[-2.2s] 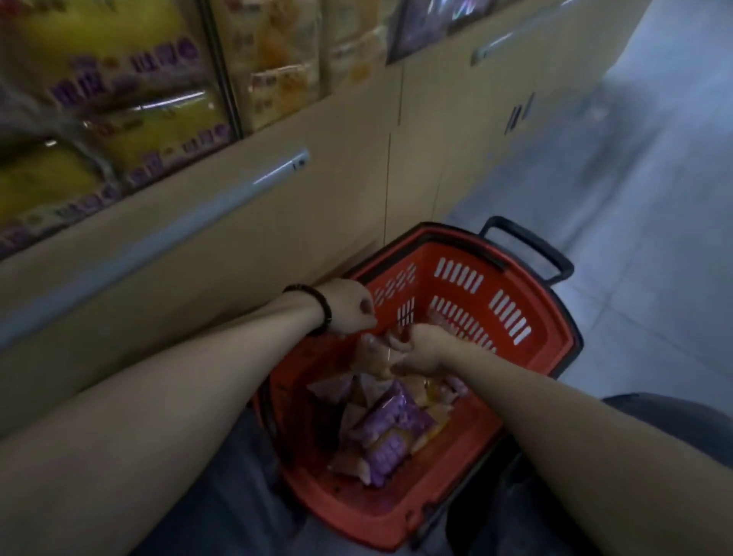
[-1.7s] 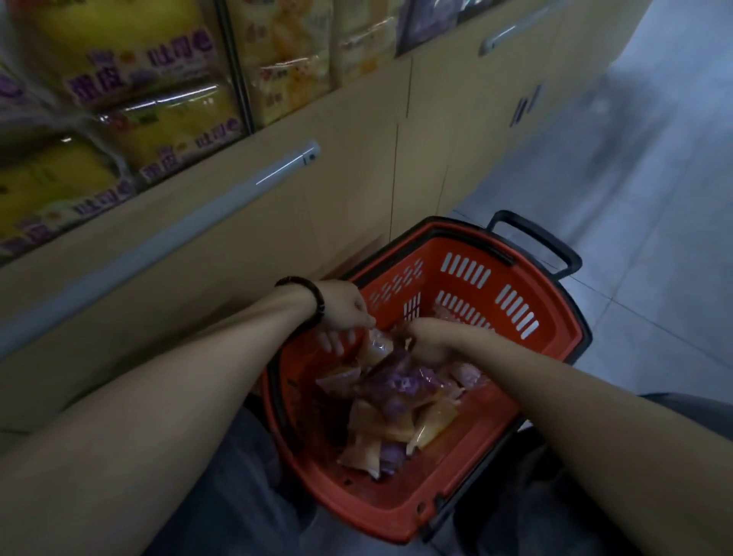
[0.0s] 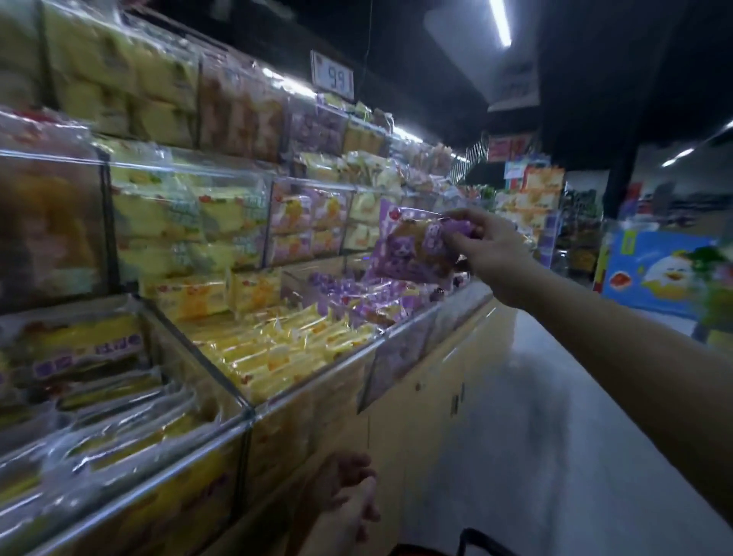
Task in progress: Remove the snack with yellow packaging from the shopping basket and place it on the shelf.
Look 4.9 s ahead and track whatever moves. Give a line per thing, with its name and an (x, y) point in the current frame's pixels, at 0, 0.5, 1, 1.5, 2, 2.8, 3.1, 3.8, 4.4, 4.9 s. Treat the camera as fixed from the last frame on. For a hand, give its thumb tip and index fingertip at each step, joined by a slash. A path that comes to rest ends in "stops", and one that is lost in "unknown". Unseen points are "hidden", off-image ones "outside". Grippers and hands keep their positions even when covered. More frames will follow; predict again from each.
purple snack packet: (415, 246) (334, 252) (319, 270) (327, 266) stops
right hand: (446, 233)/(439, 223) (347, 240)/(339, 233) (330, 277)/(327, 273) (398, 455)/(393, 448) outside outside outside outside outside outside

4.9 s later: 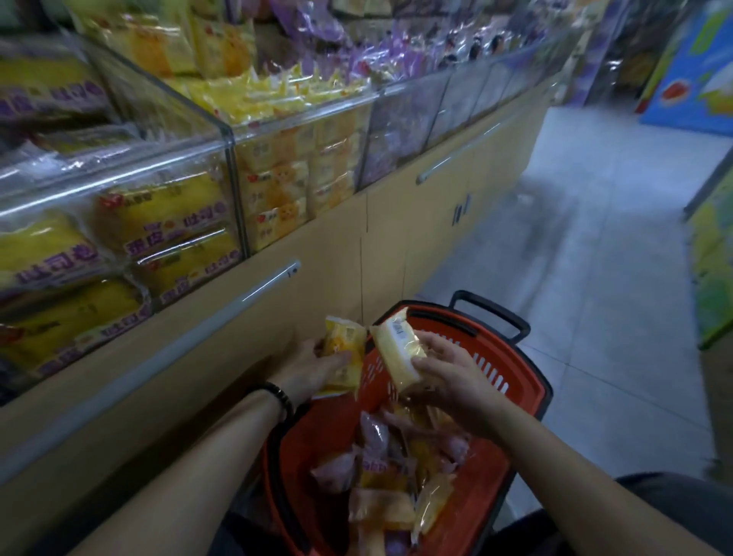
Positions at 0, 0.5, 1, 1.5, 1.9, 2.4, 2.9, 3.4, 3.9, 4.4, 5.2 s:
yellow snack packet with bear print: (341, 355) (384, 353) (394, 261) outside outside outside (160, 23) (159, 35) (185, 52) stops
yellow snack packet with bear print: (399, 350) (406, 312) (394, 208) (375, 33) outside (230, 46) (233, 56) (228, 54) (258, 52) stops
left hand: (358, 351)/(344, 347) (407, 351)/(395, 329) (436, 280)/(380, 243) outside outside (92, 9)/outside (116, 28)/outside (124, 27)/(146, 5) (149, 17)/outside (388, 230)/(382, 223) (378, 406)/(364, 402)
right hand: (410, 361)/(402, 337) (405, 352)/(421, 327) (411, 297)/(424, 257) (358, 32)/outside outside (237, 47)/(259, 13) (258, 40)/(237, 19) (239, 36)/(237, 27) (266, 23)/(265, 15) (383, 217)/(388, 220) (411, 421)/(421, 387)

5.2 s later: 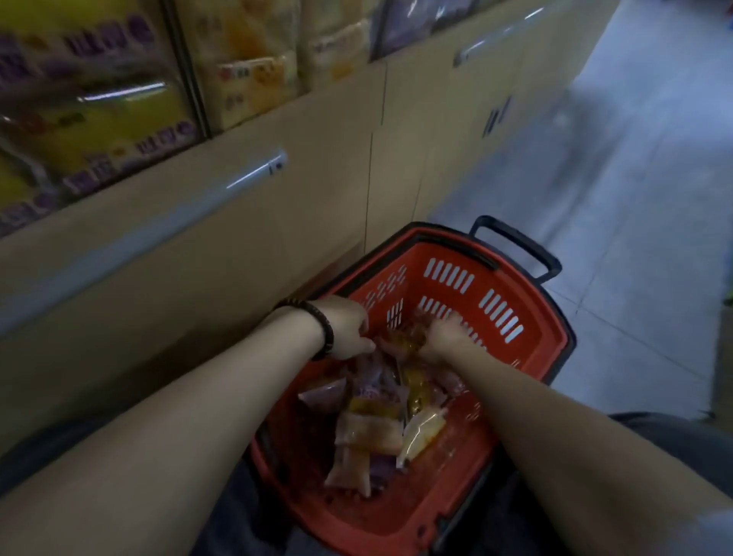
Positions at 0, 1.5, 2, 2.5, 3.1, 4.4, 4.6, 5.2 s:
yellow snack packet with bear print: hidden (422, 227) (454, 198) (426, 190) (408, 201) outside outside outside
yellow toast roll packet with purple lettering: hidden (380, 291) (368, 245) (388, 243) (360, 215) hidden outside outside
left hand: (377, 341)/(361, 334) (390, 285)/(394, 278) (377, 243)/(379, 236) (365, 174)/(398, 211) (400, 193)/(384, 192) unknown
right hand: (410, 354)/(425, 319) (411, 290)/(397, 209) (478, 191)/(491, 157) (431, 234)/(423, 217) (430, 214)/(425, 196) outside outside outside

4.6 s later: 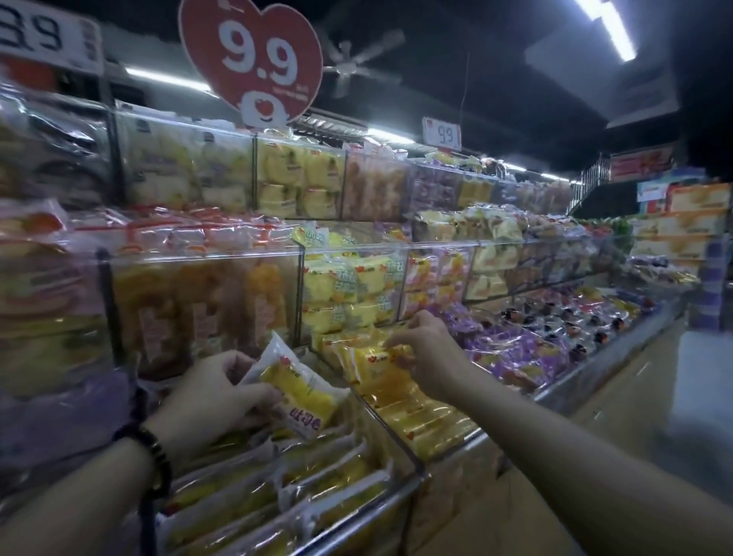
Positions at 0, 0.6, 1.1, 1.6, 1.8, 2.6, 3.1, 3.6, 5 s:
yellow toast roll packet with purple lettering: (294, 387) (272, 369) (282, 375) (293, 393) (296, 392) (286, 387) stops
left hand: (278, 399)/(265, 384) (254, 385)/(229, 372) (258, 394)/(235, 345) (257, 407)/(261, 373) (271, 401)/(264, 369) outside outside outside outside
right hand: (397, 364)/(384, 345) (374, 343)/(374, 316) (285, 386)/(264, 362) (300, 407)/(270, 364) (319, 409)/(308, 382) outside outside outside outside

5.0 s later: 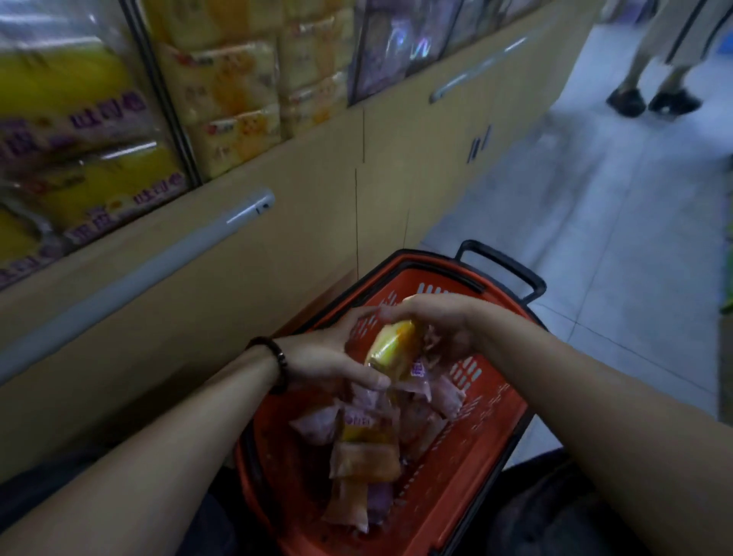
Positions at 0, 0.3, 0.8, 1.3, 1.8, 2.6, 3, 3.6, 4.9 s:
yellow snack packet with bear print: (393, 347) (375, 310) (373, 291) (405, 297) (380, 295) (391, 258) (382, 243) (376, 86) outside
yellow toast roll packet with purple lettering: (417, 367) (384, 346) (375, 330) (358, 320) (364, 339) (351, 308) (327, 299) (280, 207) outside
left hand: (390, 384)/(383, 311) (399, 317)/(389, 314) (377, 288)/(375, 289) (358, 264)/(378, 291) (372, 293)/(378, 303) (358, 262)/(361, 270) (337, 259)/(344, 249) (279, 119)/(288, 139) outside
right hand: (377, 318)/(396, 330) (373, 271)/(381, 311) (401, 286)/(400, 298) (411, 262)/(404, 268) (388, 293)/(391, 280) (423, 229)/(416, 224) (434, 228)/(440, 218) (512, 5)/(478, 31) outside

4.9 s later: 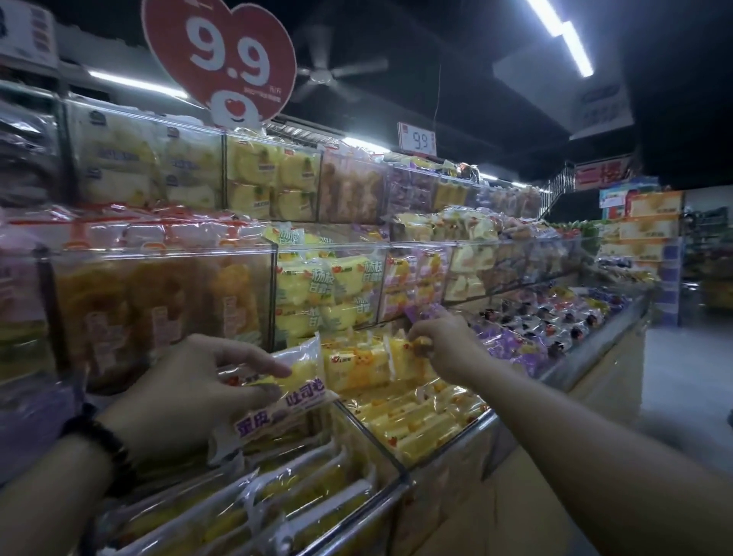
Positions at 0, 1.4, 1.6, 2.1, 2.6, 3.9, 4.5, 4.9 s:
yellow toast roll packet with purple lettering: (275, 394) (186, 417) (171, 449) (172, 465) (172, 465) hidden hidden hidden
left hand: (282, 394)/(289, 372) (192, 414)/(215, 366) (166, 440)/(200, 397) (182, 404)/(211, 393) (419, 532)/(412, 517) outside outside outside
right hand: (421, 355)/(404, 342) (228, 413)/(225, 370) (212, 442)/(213, 411) (231, 436)/(232, 391) (403, 519)/(400, 524) outside outside outside

